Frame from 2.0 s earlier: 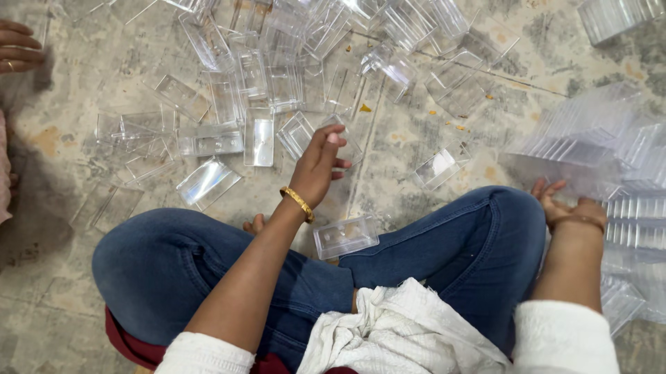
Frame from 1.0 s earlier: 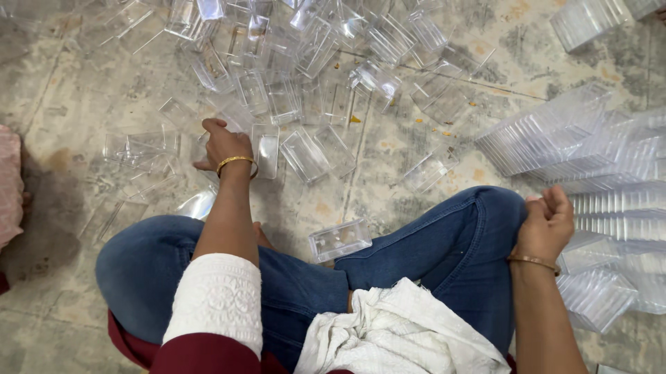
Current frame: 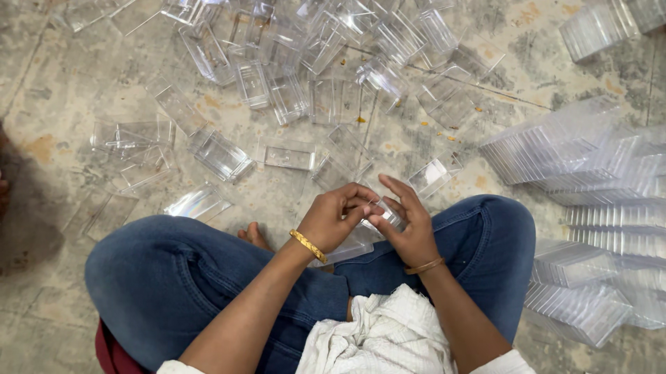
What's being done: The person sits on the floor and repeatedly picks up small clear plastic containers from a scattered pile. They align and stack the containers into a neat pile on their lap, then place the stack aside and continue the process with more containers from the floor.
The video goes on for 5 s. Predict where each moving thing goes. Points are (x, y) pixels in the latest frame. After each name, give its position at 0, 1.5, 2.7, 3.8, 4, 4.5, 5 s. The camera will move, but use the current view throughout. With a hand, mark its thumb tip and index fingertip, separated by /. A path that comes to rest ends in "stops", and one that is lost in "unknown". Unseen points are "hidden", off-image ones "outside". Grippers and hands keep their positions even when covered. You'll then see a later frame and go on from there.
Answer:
small clear plastic container: (381, 215) (402, 213) (435, 201) (429, 201) (435, 201) (440, 197) (345, 181)
short stack of clear plastic containers: (222, 157) (222, 157) (222, 157) (222, 157) (222, 157) (292, 143) hidden
left hand: (367, 209)/(374, 200) (332, 178)/(330, 167) (316, 241)/(325, 224) (340, 232)/(338, 231) (294, 148)/(263, 131) (329, 147)/(311, 138) (318, 136)/(323, 140)
right hand: (370, 220)/(383, 178) (394, 209)/(402, 175) (440, 194)/(440, 167) (432, 197)/(434, 169) (443, 197)/(437, 168) (463, 196)/(447, 170) (359, 196)/(357, 158)

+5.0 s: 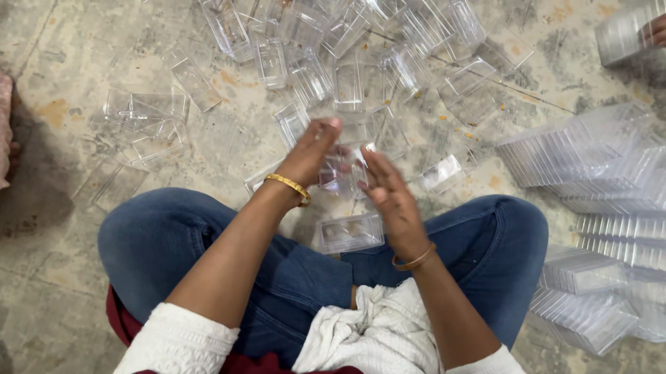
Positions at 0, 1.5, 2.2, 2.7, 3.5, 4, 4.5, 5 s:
stack of nested clear plastic containers: (335, 169) (334, 141) (345, 138) (372, 161) (358, 140) (336, 104) (338, 106) (338, 110)
clear plastic container: (441, 173) (440, 126) (360, 137) hidden hidden hidden hidden hidden
left hand: (337, 121)/(340, 125) (320, 103)/(319, 114) (328, 100)/(326, 106) (330, 108)/(340, 130) (345, 114)/(335, 111) (299, 71)/(319, 80) (301, 69)/(323, 87) (298, 73)/(318, 85)
right hand: (376, 186)/(376, 147) (443, 153)/(468, 124) (369, 181)/(375, 141) (380, 173)/(383, 164) (368, 185)/(376, 149) outside (352, 34)/outside (456, 38)/(481, 12)

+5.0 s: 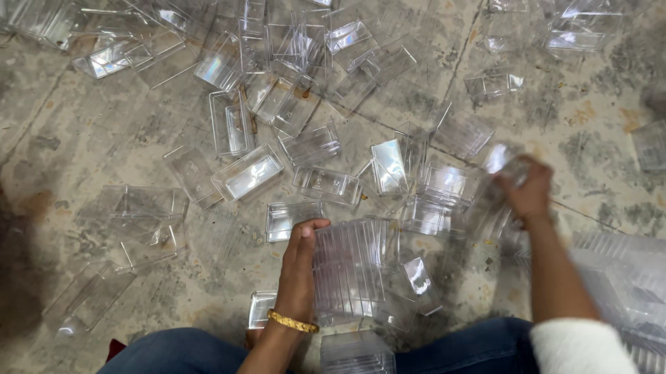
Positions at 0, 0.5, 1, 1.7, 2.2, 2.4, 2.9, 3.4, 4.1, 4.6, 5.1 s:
stack of nested clear plastic containers: (352, 270) (351, 298) (359, 324) (350, 305) (353, 316) (358, 317) (376, 344) (371, 325) (371, 320) (370, 330) (373, 315)
clear plastic container: (491, 197) (452, 262) (380, 333) hidden hidden hidden hidden hidden hidden hidden hidden
clear plastic container: hidden hidden outside outside (414, 350) (427, 363) outside hidden hidden hidden hidden
clear plastic container: hidden hidden hidden hidden hidden hidden hidden (426, 335) (439, 352) (402, 350) hidden
clear plastic container: hidden hidden outside outside outside outside outside outside outside outside (454, 329)
left hand: (306, 227)/(328, 226) (315, 258)/(331, 254) (326, 281)/(328, 273) (305, 277)/(316, 264) (306, 284)/(317, 271) (316, 285)/(324, 275) (345, 295)/(343, 281) (321, 286)/(341, 281) (322, 284)/(332, 278) (318, 278)/(334, 275) (320, 278)/(337, 276)
right hand: (487, 164)/(517, 139) (465, 277)/(474, 257) (393, 373)/(398, 331) outside/(389, 340) (396, 364)/(401, 360) (459, 349)/(456, 346) (420, 361)/(416, 353) (402, 348)/(429, 298) outside outside/(415, 347) (429, 329)/(467, 271)

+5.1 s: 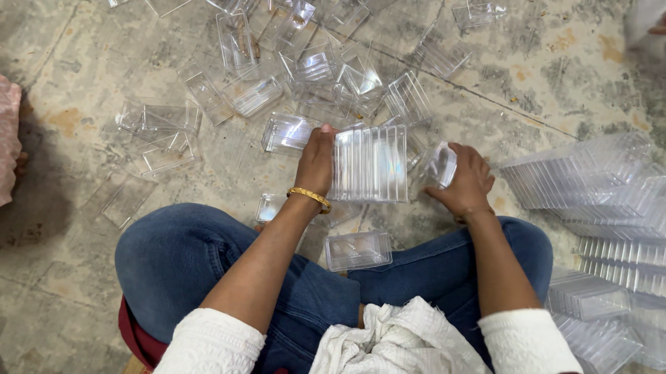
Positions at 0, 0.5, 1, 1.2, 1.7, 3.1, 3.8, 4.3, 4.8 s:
stack of nested clear plastic containers: (369, 164) (377, 179) (379, 175) (379, 179) (378, 158) (348, 125) (368, 149) (377, 158) (380, 200)
clear plastic container: (437, 168) (435, 200) (429, 178) (411, 181) hidden hidden hidden hidden hidden
clear plastic container: hidden hidden hidden hidden hidden (331, 208) (436, 134) (421, 150) hidden
left hand: (325, 126)/(339, 138) (338, 135)/(345, 152) (335, 133)/(341, 147) (338, 137)/(341, 153) (323, 125)/(336, 135) (270, 102)/(295, 100) (301, 115)/(323, 120) (330, 119)/(335, 127) (386, 179)/(368, 157)
right hand: (418, 188)/(449, 133) (413, 225)/(443, 161) (424, 213)/(426, 157) (418, 222)/(414, 161) (425, 184)/(454, 160) (329, 199)/(325, 191) (450, 167)/(453, 140) (422, 188)/(434, 150) (415, 204)/(437, 157)

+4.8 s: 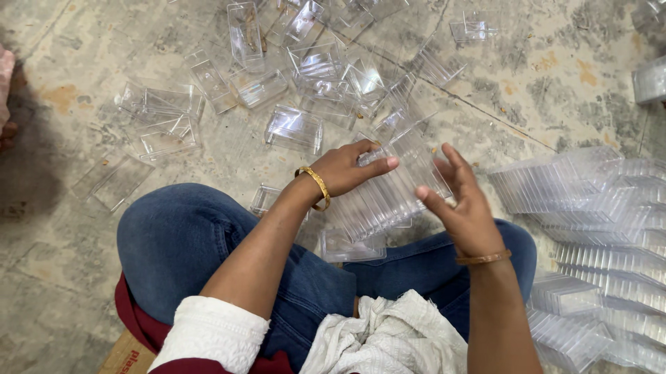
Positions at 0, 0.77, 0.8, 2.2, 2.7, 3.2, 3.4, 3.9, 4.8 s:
stack of nested clear plastic containers: (385, 189) (383, 192) (383, 192) (340, 122) (361, 171) (355, 203) (345, 168) (331, 118) (368, 176)
clear plastic container: hidden hidden hidden (359, 246) (477, 176) (453, 177) (449, 181) (367, 291) (380, 289)
left hand: (395, 167)/(373, 150) (393, 180)/(386, 156) (393, 180)/(386, 156) (320, 78)/(314, 60) (368, 135)/(367, 117) (387, 173)/(385, 152) (362, 126)/(343, 103) (307, 70)/(296, 54) (349, 125)/(345, 110)
right hand: (421, 192)/(442, 150) (441, 192)/(441, 175) (442, 193)/(442, 174) (380, 269)/(377, 226) (479, 200)/(475, 179) (457, 201)/(450, 180) (457, 212)/(463, 182) (378, 314)/(363, 258) (389, 312)/(382, 280)

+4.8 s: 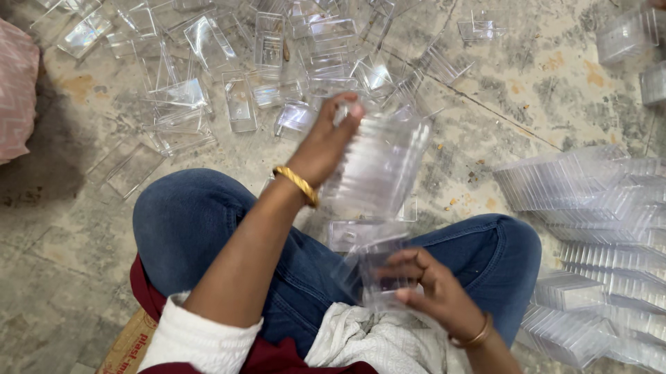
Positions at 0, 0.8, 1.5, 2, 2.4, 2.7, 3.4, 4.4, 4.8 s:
stack of nested clear plastic containers: (377, 161) (366, 152) (315, 106) (306, 96) (308, 91) (323, 75) (320, 74) (345, 166) (349, 167)
clear rectangular plastic container: (360, 235) (360, 235) (360, 235) (360, 235) (360, 235) (360, 235) (363, 223) (379, 225) (379, 225)
clear plastic container: (386, 272) (440, 220) (411, 217) (428, 233) (382, 236) (375, 225) (368, 220) (452, 143) (404, 141)
left hand: (360, 108)/(355, 98) (343, 100)/(342, 87) (240, 65)/(252, 45) (237, 64)/(249, 46) (233, 63)/(247, 41) (258, 33)/(260, 24) (266, 24)/(272, 19) (375, 122)/(378, 114) (371, 119)/(385, 95)
right hand: (395, 293)/(388, 265) (448, 250)/(459, 221) (424, 250)/(434, 216) (426, 253)/(435, 216) (388, 255)/(392, 213) (384, 244)/(384, 205) (378, 239)/(370, 200) (453, 168)/(453, 151) (418, 162)/(416, 146)

